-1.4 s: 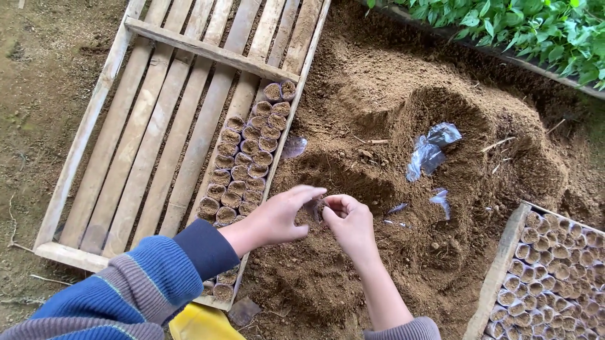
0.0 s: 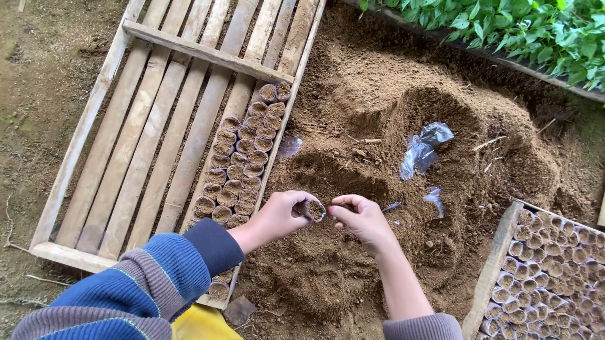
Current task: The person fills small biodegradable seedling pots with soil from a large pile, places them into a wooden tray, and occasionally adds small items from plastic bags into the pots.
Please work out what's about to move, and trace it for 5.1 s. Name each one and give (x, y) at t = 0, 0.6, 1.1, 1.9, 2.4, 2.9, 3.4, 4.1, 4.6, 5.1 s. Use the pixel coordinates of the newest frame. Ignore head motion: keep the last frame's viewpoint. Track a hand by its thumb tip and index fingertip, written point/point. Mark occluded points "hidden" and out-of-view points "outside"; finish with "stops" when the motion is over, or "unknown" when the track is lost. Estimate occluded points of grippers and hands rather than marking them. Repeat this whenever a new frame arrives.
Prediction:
small soil-filled seedling pot: (313, 211) (311, 212) (307, 211) (302, 208) (304, 213) (306, 211) (303, 209) (303, 207) (303, 210) (298, 205)
left hand: (310, 223)/(315, 203) (303, 223)/(309, 211) (310, 225)/(315, 202) (306, 223)/(310, 198) (298, 223)/(308, 203) (299, 224)/(308, 203) (303, 221)/(310, 200) (299, 219)/(307, 197) (305, 222)/(311, 200) (305, 218)/(304, 196)
right hand: (329, 210)/(332, 203) (332, 219)/(319, 206) (313, 215)/(316, 205) (297, 241)/(304, 234) (327, 219)/(322, 205) (329, 207)/(322, 197) (311, 213)/(315, 203) (306, 208)/(322, 192) (303, 205)/(322, 185) (310, 238)/(319, 227)

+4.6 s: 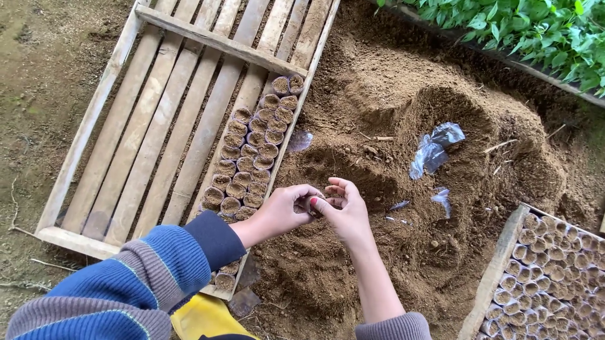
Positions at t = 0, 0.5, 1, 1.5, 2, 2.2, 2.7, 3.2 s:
small soil-filled seedling pot: (312, 204) (307, 199) (311, 203) (312, 203) (312, 204) (314, 203) (308, 202) (279, 188)
left hand: (314, 216)/(320, 194) (314, 212)/(313, 190) (306, 216)/(313, 194) (307, 215)/(314, 193) (312, 217)/(320, 198) (313, 212)/(320, 194) (309, 212)/(315, 193) (272, 199)/(288, 181)
right hand: (313, 199)/(332, 180) (316, 233)/(324, 222) (345, 219)/(337, 206) (346, 194)/(340, 172) (315, 194)/(334, 173) (308, 205)/(332, 175) (304, 195)/(326, 170) (320, 151)/(321, 161)

